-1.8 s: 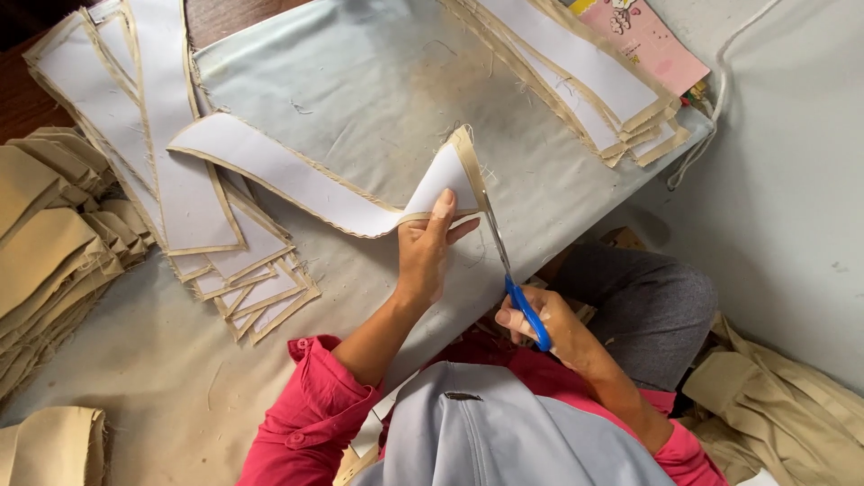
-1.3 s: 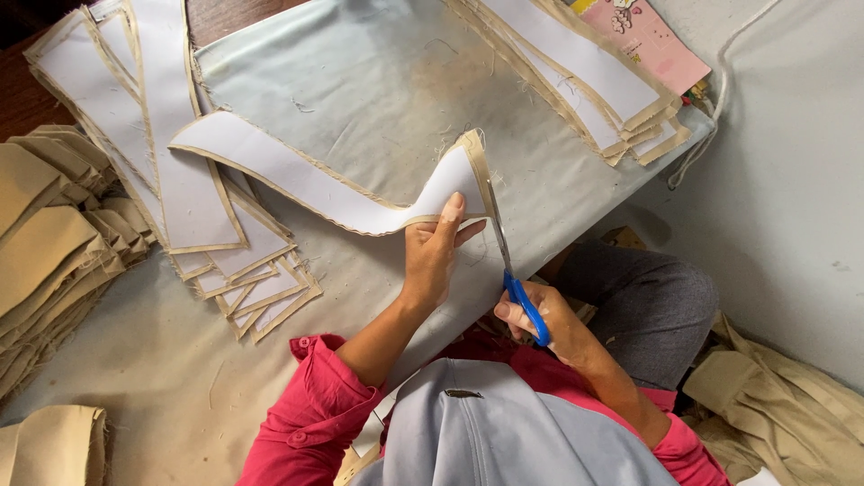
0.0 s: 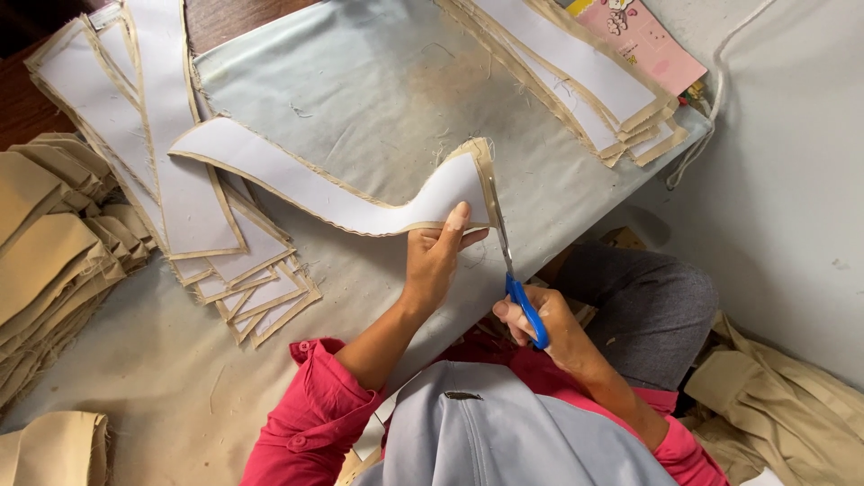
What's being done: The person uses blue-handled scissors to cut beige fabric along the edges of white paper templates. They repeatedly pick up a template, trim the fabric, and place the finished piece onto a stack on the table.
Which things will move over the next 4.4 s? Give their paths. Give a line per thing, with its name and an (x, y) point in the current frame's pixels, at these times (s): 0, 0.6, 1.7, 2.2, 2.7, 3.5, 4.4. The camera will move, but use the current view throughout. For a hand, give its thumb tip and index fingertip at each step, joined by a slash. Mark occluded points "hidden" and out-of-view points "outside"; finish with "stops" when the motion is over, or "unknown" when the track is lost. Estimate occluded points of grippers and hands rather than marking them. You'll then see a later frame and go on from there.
blue-handled scissors: (510, 277) (512, 274) (519, 269) (523, 267) (512, 293) (508, 299) (508, 299)
beige fabric strip with white template: (336, 204) (340, 205) (349, 211) (355, 212) (329, 208) stops
left hand: (460, 213)/(464, 203) (466, 215)/(472, 202) (483, 227)/(483, 210) (497, 222)/(502, 233) (436, 192)/(450, 200) (430, 182)/(452, 192) (435, 184)/(456, 196)
right hand: (490, 305)/(503, 322) (493, 302)/(504, 322) (498, 292)/(505, 317) (504, 289)/(507, 316) (498, 324)/(511, 350) (496, 334)/(513, 349) (495, 332)/(515, 350)

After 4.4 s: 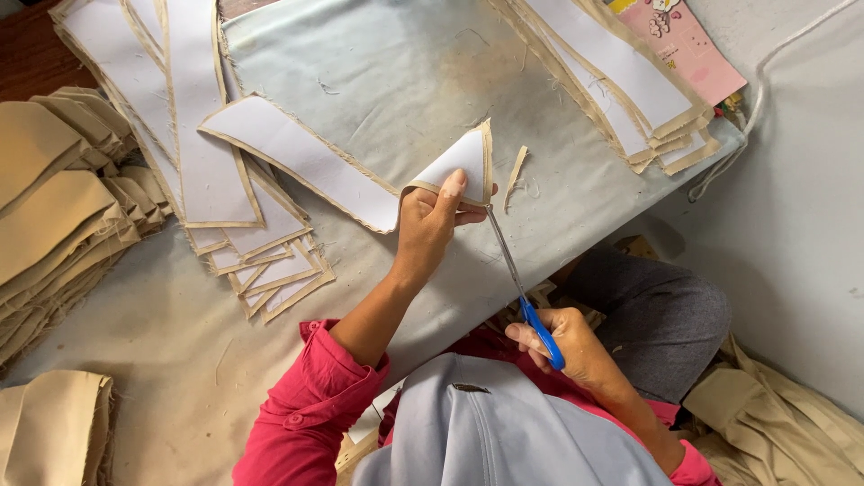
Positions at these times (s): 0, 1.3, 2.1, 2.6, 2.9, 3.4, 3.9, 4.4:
blue-handled scissors: (522, 298) (591, 286) (648, 302) (667, 346) (666, 345) (669, 350) (658, 330) (647, 308)
beige fabric strip with white template: (348, 186) (395, 205) (159, 136) stops
beige fabric strip with white template: (593, 43) (593, 43) (593, 43) (593, 43) (593, 43) (597, 20) (592, 8) (484, 141)
left hand: (464, 175)/(482, 188) (325, 153)/(324, 115) (502, 103)/(516, 95) (644, 131)/(653, 134) (657, 134)/(649, 119) (654, 128)/(665, 124) (540, 120)/(545, 114) (446, 249)/(436, 240)
right hand: (506, 330)/(524, 350) (569, 308)/(573, 333) (622, 318)/(619, 345) (643, 354)/(636, 381) (640, 355)/(634, 380) (643, 358)/(637, 385) (620, 349)/(619, 377) (619, 328)/(619, 352)

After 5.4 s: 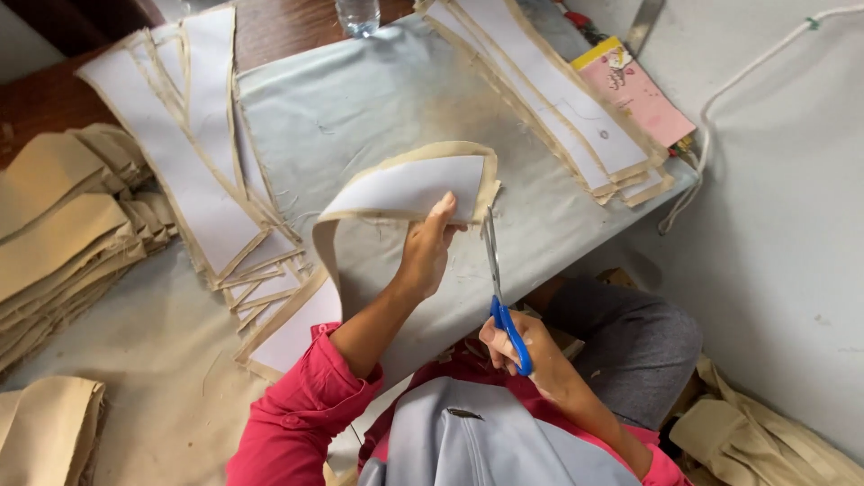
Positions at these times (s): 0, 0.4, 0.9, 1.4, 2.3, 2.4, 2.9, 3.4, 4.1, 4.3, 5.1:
blue-handled scissors: (497, 298) (479, 278) (466, 271) (466, 267) (465, 268) (466, 270) (467, 271) (477, 262) (489, 260) (490, 259) (503, 256)
beige fabric strip with white template: (337, 216) (292, 229) (298, 238) (306, 233) (315, 228) (315, 230) (320, 229) (332, 226) (344, 236) (348, 232) (354, 234)
left hand: (451, 198)/(458, 212) (417, 177)/(430, 174) (423, 185)/(429, 189) (428, 180)/(429, 184) (433, 199)/(436, 202) (434, 199)/(439, 200) (436, 187)/(452, 194) (454, 197)/(465, 210) (468, 213)/(474, 223) (472, 216)/(476, 229) (482, 226)/(492, 244)
right hand: (487, 336)/(496, 352) (459, 308)/(463, 317) (445, 299)/(448, 307) (445, 295)/(447, 307) (444, 294)/(448, 315) (443, 295)/(449, 317) (446, 297)/(460, 321) (455, 287)/(462, 313) (469, 282)/(464, 308) (470, 282)/(462, 307) (484, 278)/(472, 302)

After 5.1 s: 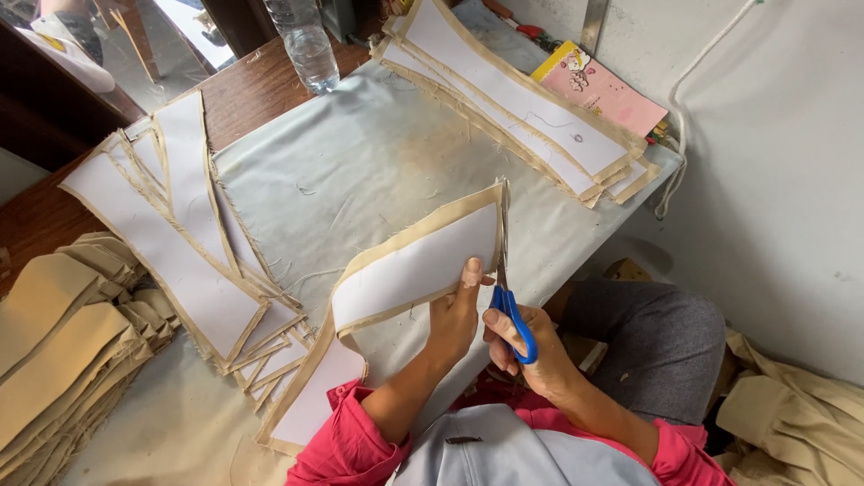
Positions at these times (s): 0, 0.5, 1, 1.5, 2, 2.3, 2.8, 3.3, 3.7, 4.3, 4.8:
blue-handled scissors: (502, 286) (509, 284) (549, 297) (517, 336) (512, 354) (506, 342) (504, 340) (504, 338) (506, 339) (501, 338) (471, 321)
beige fabric strip with white template: (346, 309) (348, 304) (289, 221) (365, 182) (372, 200) (384, 203) (384, 202) (387, 205) (387, 205) (368, 211) (343, 201)
left hand: (474, 265)/(489, 277) (478, 266)/(483, 260) (347, 179)/(337, 172) (421, 257)/(414, 248) (415, 263)/(411, 249) (416, 269)/(417, 251) (416, 269)/(419, 250) (418, 268)/(422, 248) (414, 271)/(418, 252) (416, 248)/(338, 206) (392, 255)/(349, 195)
right hand: (488, 312)/(482, 339) (493, 310)/(486, 335) (532, 321)/(530, 351) (513, 376)/(515, 382) (508, 393)/(515, 396) (499, 377)/(507, 389) (498, 376)/(505, 384) (496, 373)/(503, 383) (496, 371)/(509, 388) (495, 368)/(507, 386) (468, 351)/(480, 371)

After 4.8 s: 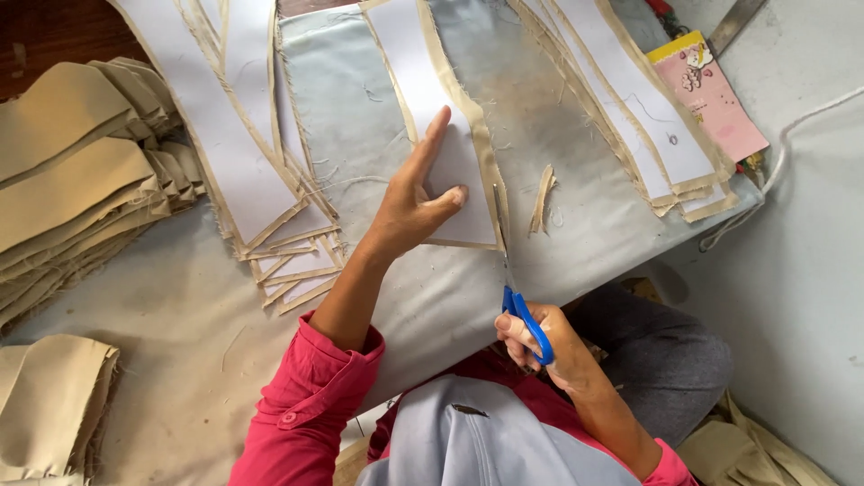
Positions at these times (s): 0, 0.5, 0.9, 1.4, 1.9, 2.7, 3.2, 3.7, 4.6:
blue-handled scissors: (509, 288) (509, 284) (517, 283) (516, 284) (522, 285) (512, 283) (517, 280) (518, 284) (527, 290)
beige fabric strip with white template: (435, 115) (450, 119) (465, 128) (464, 129) (481, 145) (480, 155) (492, 165) (493, 170) (495, 209)
left hand: (463, 193)/(445, 110) (472, 202)/(465, 115) (485, 214)/(486, 128) (486, 201)/(485, 131) (497, 222)/(505, 145) (490, 217)/(498, 165) (507, 229)/(515, 147) (514, 216)/(517, 151) (508, 235)/(516, 154)

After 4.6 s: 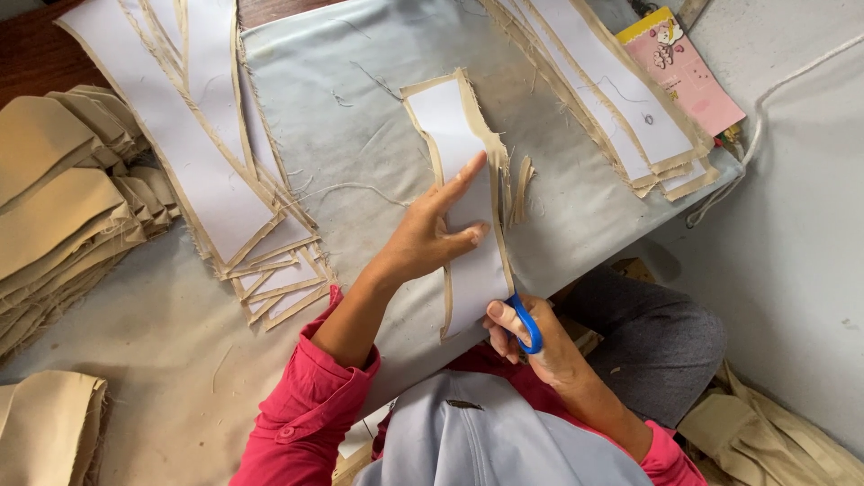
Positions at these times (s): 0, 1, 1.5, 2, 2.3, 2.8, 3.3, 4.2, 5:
blue-handled scissors: (510, 286) (510, 274) (513, 270) (515, 271) (514, 272) (510, 285) (521, 280) stops
beige fabric strip with white template: (468, 209) (473, 233) (479, 246) (479, 259) (478, 265) (475, 269) (494, 274) stops
left hand: (484, 234)/(483, 153) (487, 242)/(502, 172) (487, 244)/(492, 164) (492, 243)/(497, 159) (495, 244)/(500, 161) (478, 234)/(471, 139) (490, 239)/(482, 146) stops
right hand: (489, 304)/(484, 327) (502, 295)/(496, 330) (500, 287)/(496, 320) (496, 289)/(503, 326) (494, 293)/(500, 331) (490, 313)/(501, 341) (494, 294)/(506, 327) (496, 290)/(497, 313) (491, 289)/(494, 317)

